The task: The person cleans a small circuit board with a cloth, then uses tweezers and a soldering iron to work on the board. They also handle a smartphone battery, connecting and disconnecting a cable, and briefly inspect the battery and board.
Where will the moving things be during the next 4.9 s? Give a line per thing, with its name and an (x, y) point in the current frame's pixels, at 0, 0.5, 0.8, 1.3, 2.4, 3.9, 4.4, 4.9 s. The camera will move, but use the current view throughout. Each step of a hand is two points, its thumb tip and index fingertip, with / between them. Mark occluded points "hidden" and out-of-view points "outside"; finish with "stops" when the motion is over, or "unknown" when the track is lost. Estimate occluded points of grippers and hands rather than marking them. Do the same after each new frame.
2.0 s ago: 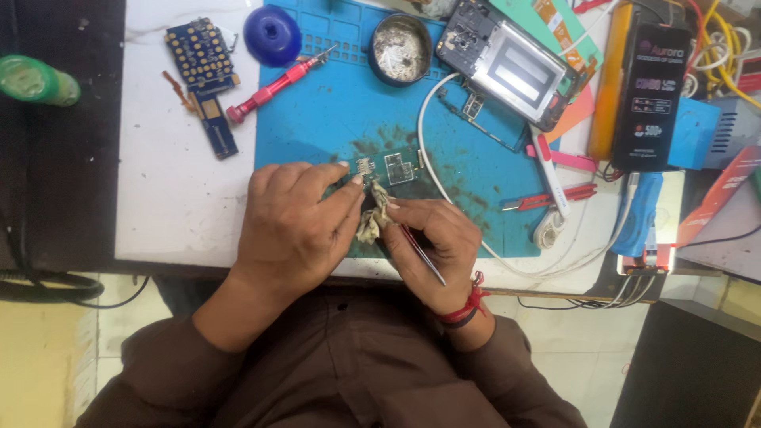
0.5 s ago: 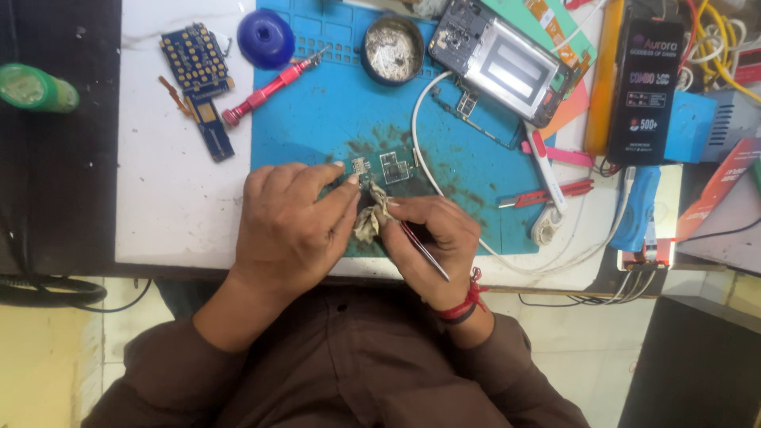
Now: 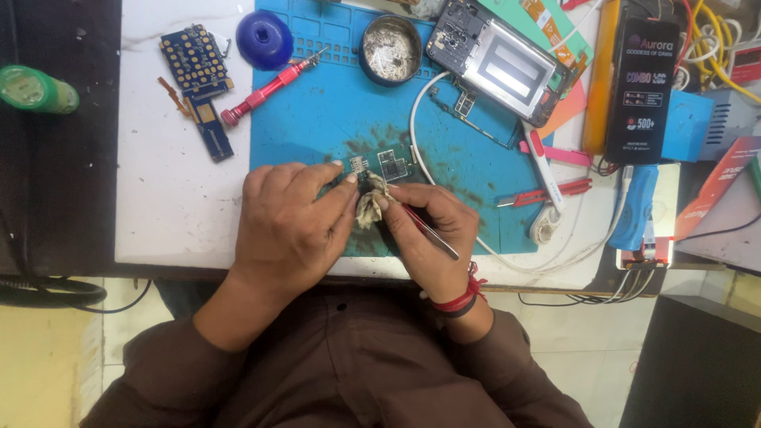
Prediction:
red metal tweezers: (429, 232) (419, 241) (421, 243) (416, 241) (416, 234) (415, 242) stops

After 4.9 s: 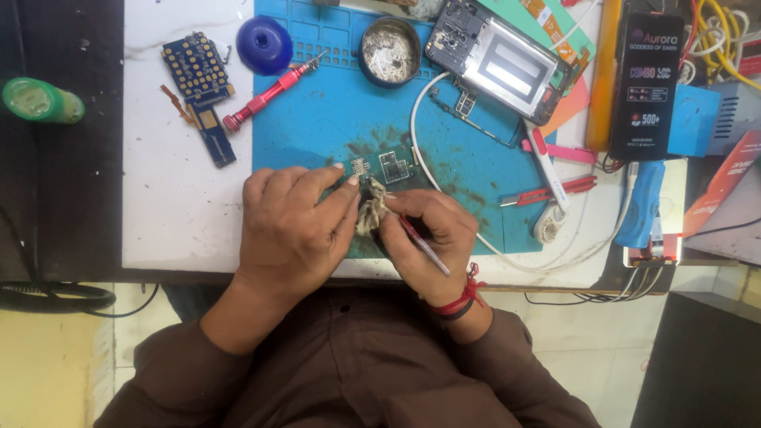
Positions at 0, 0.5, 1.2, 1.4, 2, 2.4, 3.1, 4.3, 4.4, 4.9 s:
red metal tweezers: (422, 244) (416, 248) (409, 254) (407, 258) (416, 254) (409, 255) stops
left hand: (355, 199)/(354, 180) (356, 195)/(354, 179) (342, 205)/(354, 179) (342, 202)/(354, 179) (340, 203)/(354, 179) (340, 200)/(353, 171) stops
right hand: (389, 214)/(390, 201) (384, 220)/(385, 207) (378, 229)/(377, 213) (376, 229)/(376, 216) (386, 221)/(391, 208) (378, 229)/(378, 215) (376, 229)/(376, 216) (370, 216)/(371, 199) stops

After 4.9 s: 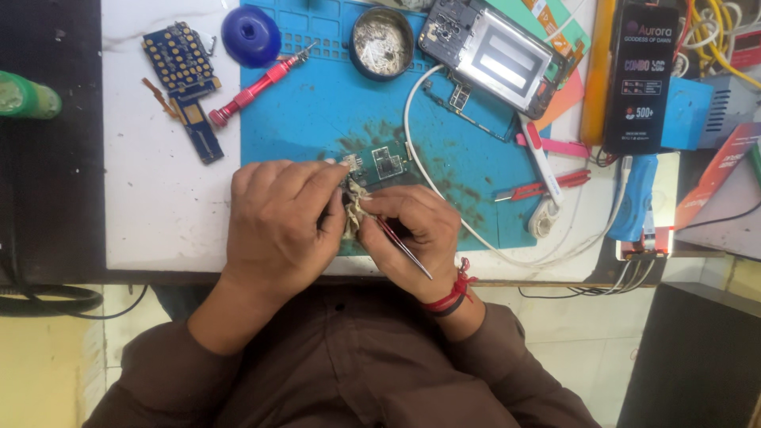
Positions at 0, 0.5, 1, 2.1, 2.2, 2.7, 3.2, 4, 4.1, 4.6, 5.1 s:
small green circuit board: (369, 165) (370, 165) (368, 172) (368, 172) (368, 172) (372, 177) (381, 170) (331, 165) (333, 167) (332, 161) (332, 159)
stained beige cloth: (354, 208) (352, 207) (363, 215) (371, 250) (371, 249) (407, 221) (409, 218) (385, 213) (372, 217) (359, 214) (358, 215)
red metal tweezers: (404, 247) (404, 245) (420, 249) (430, 253) (430, 269) (451, 249) (456, 251) (443, 244) (428, 245) (416, 243) (415, 241)
left hand: (338, 195)/(345, 167) (338, 196)/(347, 168) (339, 199)/(337, 143) (353, 240)/(368, 222) (355, 238)/(369, 220) (350, 221)/(361, 186) (352, 186)/(354, 178) (323, 190)/(332, 168) (329, 198)/(341, 174) (337, 194)/(344, 175) (337, 196)/(344, 173)
right hand: (367, 218)/(366, 202) (366, 217)/(365, 201) (375, 220)/(386, 210) (377, 240)/(382, 214) (371, 251)/(381, 218) (421, 223)/(437, 208) (423, 224)/(440, 204) (403, 219)/(409, 201) (388, 223)/(390, 206) (377, 219)/(377, 205) (372, 216)/(375, 203)

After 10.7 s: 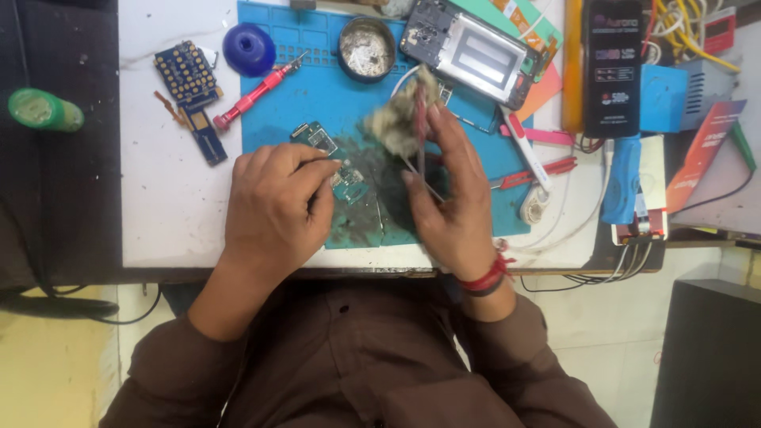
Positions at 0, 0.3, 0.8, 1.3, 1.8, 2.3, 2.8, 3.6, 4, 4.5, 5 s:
small green circuit board: (329, 160) (330, 163) (331, 168) (320, 131) stops
stained beige cloth: (398, 119) (415, 93) stops
red metal tweezers: (421, 128) (417, 103) stops
black Aurora smartphone: (614, 68) (611, 67) (604, 77) (359, 213) (363, 219) stops
white charging cable: (596, 203) (594, 214) (592, 228) (423, 327) (431, 324) stops
left hand: (327, 182)/(336, 166) (329, 185)/(336, 171) (337, 190)/(339, 174) (379, 185)/(376, 165) (372, 196)/(372, 189) stops
right hand: (423, 188)/(440, 141) (594, 86)/(635, 63) (615, 74)/(623, 67) (394, 243)/(399, 220) (409, 219)/(401, 218) stops

